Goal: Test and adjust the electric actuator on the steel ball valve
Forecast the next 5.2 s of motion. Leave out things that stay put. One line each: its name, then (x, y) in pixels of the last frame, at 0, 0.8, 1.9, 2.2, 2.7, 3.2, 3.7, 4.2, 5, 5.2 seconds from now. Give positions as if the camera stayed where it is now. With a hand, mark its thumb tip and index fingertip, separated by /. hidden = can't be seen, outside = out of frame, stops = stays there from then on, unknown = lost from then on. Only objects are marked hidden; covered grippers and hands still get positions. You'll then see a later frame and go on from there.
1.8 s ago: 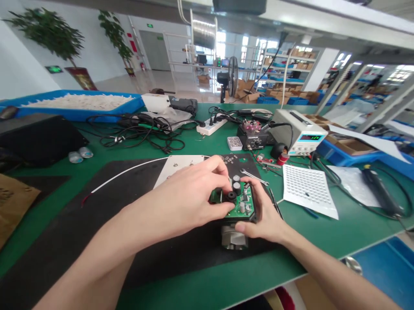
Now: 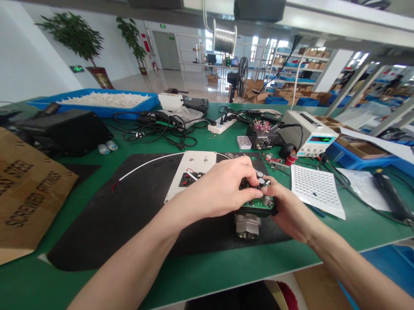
steel ball valve with electric actuator: (252, 211) (250, 214) (259, 214) (261, 214) (259, 214) (263, 215) (263, 215) (260, 216) (254, 216) (252, 217)
thin metal hex key: hidden (284, 198) (292, 219) (301, 231) (307, 246) (300, 246) (297, 237) (297, 233) (277, 214) (275, 216)
left hand: (260, 192)/(257, 193) (257, 198)/(251, 193) (264, 197)/(262, 197) (265, 197)/(264, 198) (264, 199)/(257, 194) (268, 197)/(265, 196) (267, 198)/(267, 198) (267, 199)/(264, 196) (258, 188)/(261, 197) (258, 188)/(260, 198)
right hand: (261, 190)/(253, 181) (282, 194)/(282, 196) (292, 205)/(289, 206) (306, 229)/(298, 223) (308, 262)/(298, 248) (306, 259)/(297, 246) (302, 256)/(296, 257) (306, 258)/(306, 255) (291, 237)/(292, 235) (289, 242)/(290, 239)

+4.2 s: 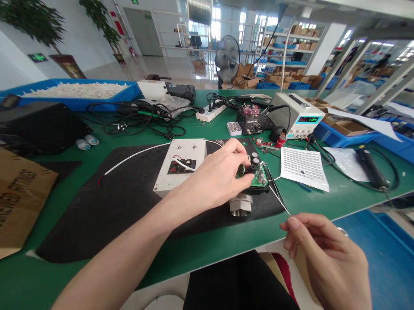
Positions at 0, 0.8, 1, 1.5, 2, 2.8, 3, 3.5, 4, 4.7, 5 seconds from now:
steel ball valve with electric actuator: (246, 191) (239, 192) (238, 192) (235, 194) (233, 194) (236, 192) (242, 190) (250, 191) stops
thin metal hex key: (281, 203) (262, 189) (261, 190) (261, 189) (261, 188) (290, 199) (273, 185) hidden hidden hidden hidden
left hand: (252, 174)/(250, 173) (242, 164)/(246, 174) (242, 164)/(246, 175) (240, 164)/(241, 176) (238, 163)/(240, 177) (246, 177)/(243, 170) (249, 176)/(242, 170) (250, 175)/(243, 172) (249, 174)/(249, 174) (253, 172)/(245, 170) (253, 177)/(247, 172)
right hand: (288, 223)/(289, 221) (275, 207)/(276, 205) (274, 211)/(274, 208) (275, 209)/(275, 205) (276, 207)/(276, 201) (293, 210)/(299, 210) (280, 192)/(280, 193) (244, 202)/(261, 157) (237, 193)/(252, 155) stops

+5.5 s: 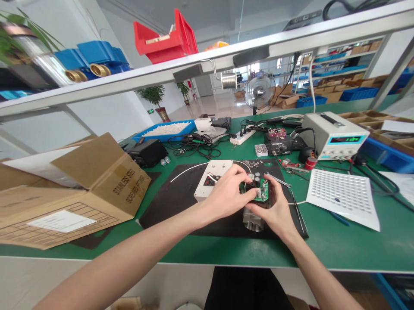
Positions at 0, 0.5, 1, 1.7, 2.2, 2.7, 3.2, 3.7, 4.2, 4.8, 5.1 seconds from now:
steel ball valve with electric actuator: (256, 206) (254, 205) (255, 206) (253, 207) (254, 206) (251, 204) (254, 188) (254, 185) (252, 187) stops
left hand: (255, 190)/(252, 187) (254, 191)/(253, 188) (254, 192)/(253, 188) (254, 195)/(249, 191) (253, 194)/(252, 190) (245, 187)/(252, 184) (248, 165)/(255, 165) (247, 161)/(252, 161) (241, 161)/(248, 161) (212, 163)/(213, 164) (211, 165)/(212, 166)
right hand: (247, 204)/(264, 177) (247, 205)/(263, 177) (248, 205)/(263, 177) (248, 205)/(262, 177) (247, 205)/(262, 177) (247, 205)/(262, 176) (255, 178)/(261, 168) (254, 173)/(259, 165) (252, 177)/(260, 166) stops

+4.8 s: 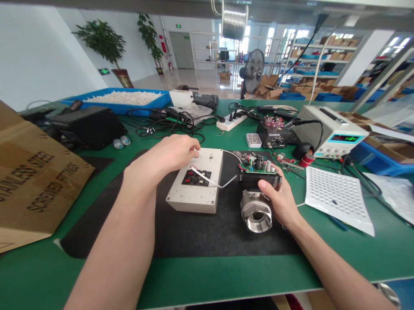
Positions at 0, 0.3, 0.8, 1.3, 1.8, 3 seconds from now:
left hand: (198, 154)/(199, 154) (196, 155)/(197, 156) (196, 155)/(196, 158) (224, 151)/(224, 149) (245, 154)/(251, 158) (243, 158)/(248, 161)

